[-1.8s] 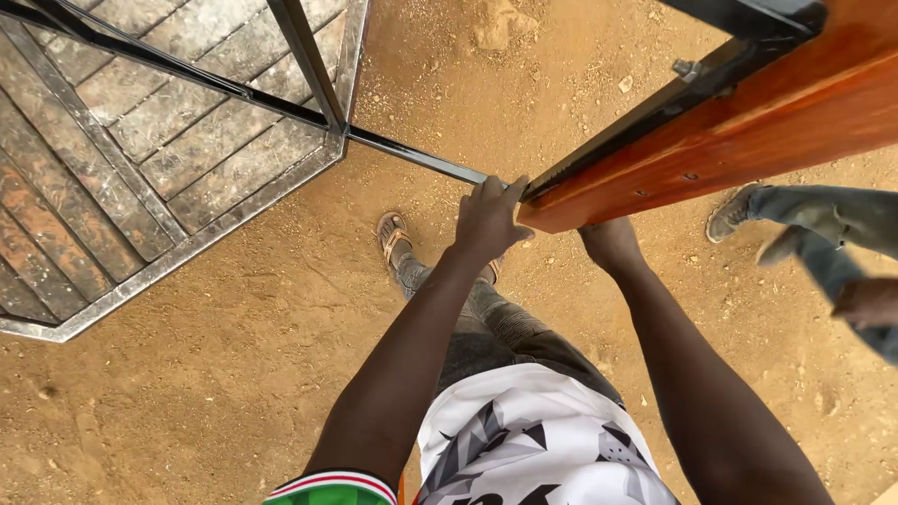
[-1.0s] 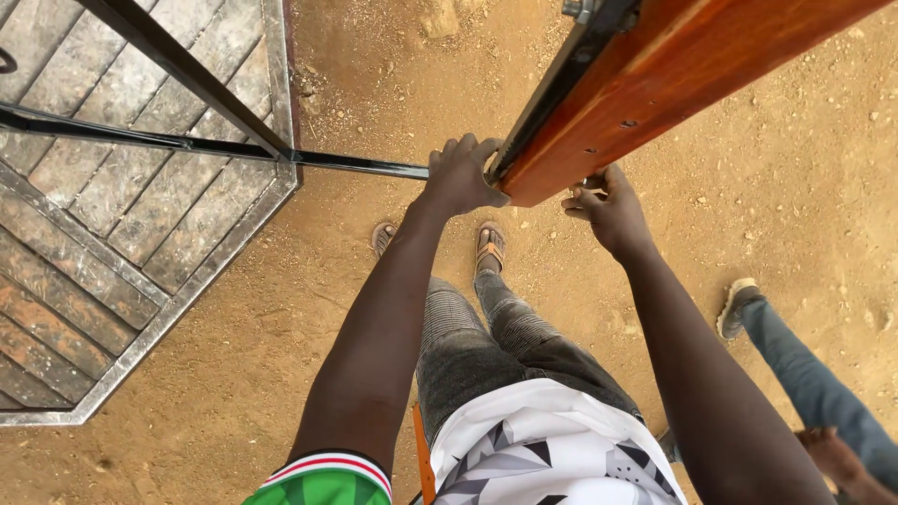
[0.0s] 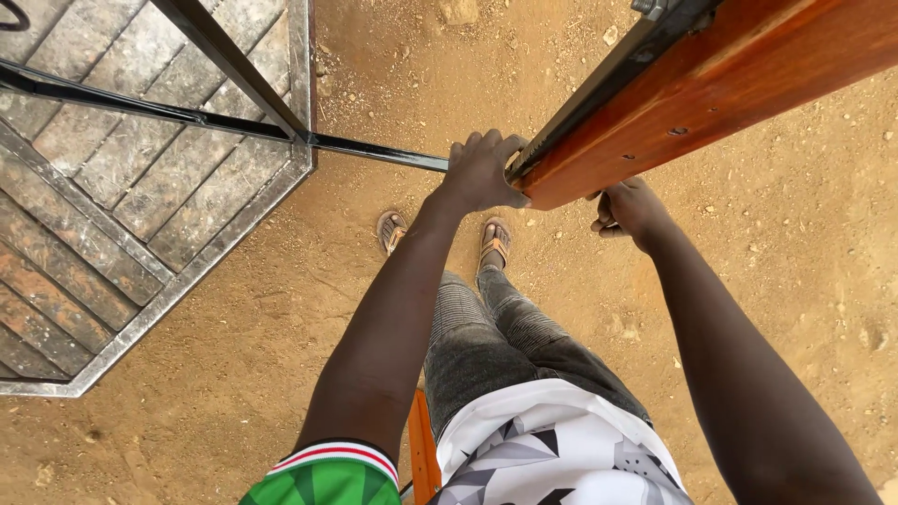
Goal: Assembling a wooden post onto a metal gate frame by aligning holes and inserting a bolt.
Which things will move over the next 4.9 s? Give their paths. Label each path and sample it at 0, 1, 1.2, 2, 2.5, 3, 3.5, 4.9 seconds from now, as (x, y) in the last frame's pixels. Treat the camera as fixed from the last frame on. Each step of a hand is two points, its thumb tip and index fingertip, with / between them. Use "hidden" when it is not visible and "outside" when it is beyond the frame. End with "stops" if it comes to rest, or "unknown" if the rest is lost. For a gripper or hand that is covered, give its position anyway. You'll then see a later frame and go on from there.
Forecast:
silver metal bolt: (593, 195) (590, 179) (591, 176) (588, 171) (587, 178) hidden hidden hidden
left hand: (526, 204)/(525, 147) (554, 207)/(534, 176) (559, 205)/(539, 176) (550, 202)/(540, 168) (535, 204)/(530, 169) (478, 185)/(462, 164) (479, 184)/(460, 163) (538, 57)/(535, 39)
right hand: (601, 180)/(593, 198) (603, 175)/(591, 180) (604, 172)/(588, 181) (603, 154)/(591, 197) (595, 178)/(588, 181) (587, 188)/(582, 208) (571, 193)/(571, 211) (831, 71)/(821, 37)

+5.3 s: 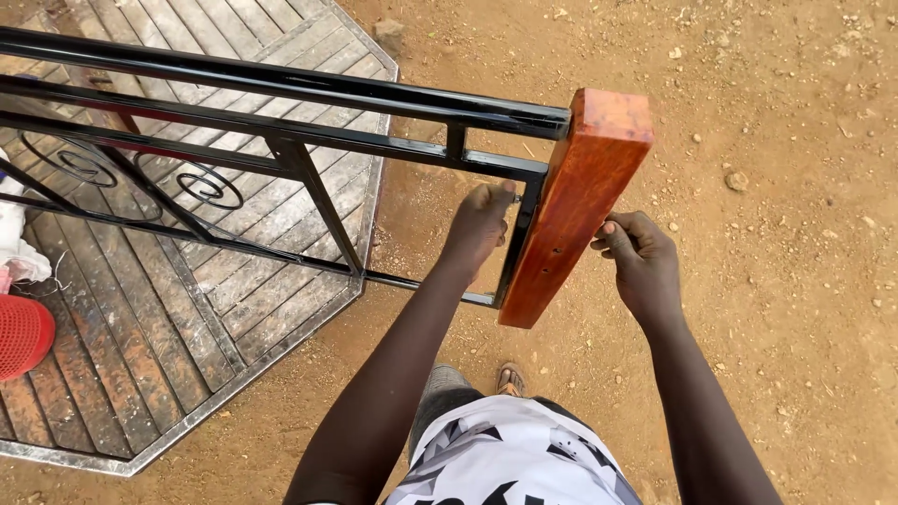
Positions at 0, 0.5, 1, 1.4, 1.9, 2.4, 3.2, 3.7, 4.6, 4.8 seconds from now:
left hand: (507, 185)/(510, 202) (507, 203)/(511, 195) (517, 184)/(516, 195) (506, 209)/(516, 193) (516, 201)/(524, 188) (518, 202)/(522, 191) (526, 182)/(524, 202) (511, 209)/(519, 189) (518, 193)/(520, 197) (507, 196)/(511, 196)
right hand: (608, 223)/(602, 223) (607, 211)/(606, 223) (607, 210)/(606, 226) (607, 209)/(607, 225) (606, 213)/(604, 224) (603, 217)/(602, 223) (586, 238)/(602, 226) (576, 227)/(602, 219) stops

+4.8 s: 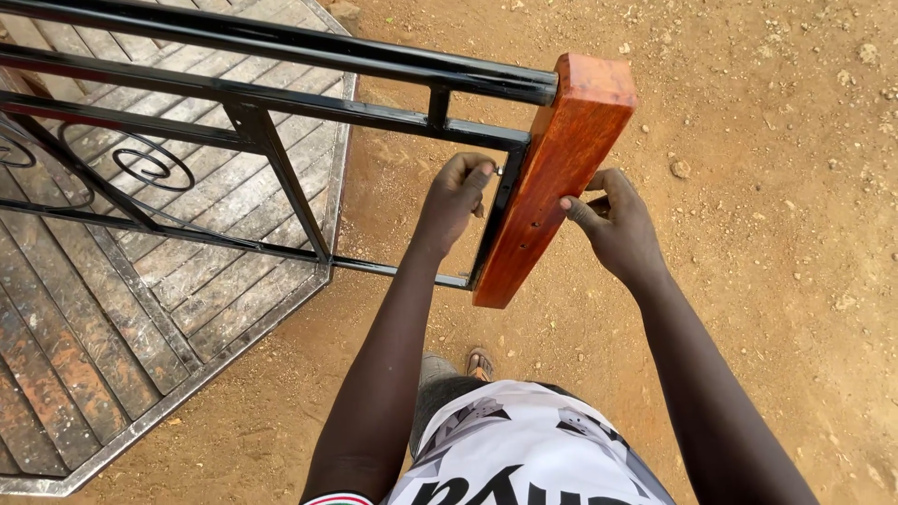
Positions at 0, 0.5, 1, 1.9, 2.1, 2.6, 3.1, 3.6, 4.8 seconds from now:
silver hex nut: hidden hidden (440, 271) (462, 272) (462, 272) (462, 277) stops
left hand: (486, 169)/(489, 169) (425, 270)/(425, 260) (442, 272)/(447, 262) (460, 273)/(466, 267) (454, 271)/(462, 266) (460, 270)/(463, 268) (462, 268)/(468, 271) (457, 277)/(468, 268) (462, 269)/(463, 273)
right hand: (561, 201)/(581, 191) (527, 286)/(528, 289) (521, 290)/(524, 289) (516, 292)/(519, 294) (516, 293)/(517, 294) (515, 291)/(519, 292) (522, 287)/(519, 287) stops

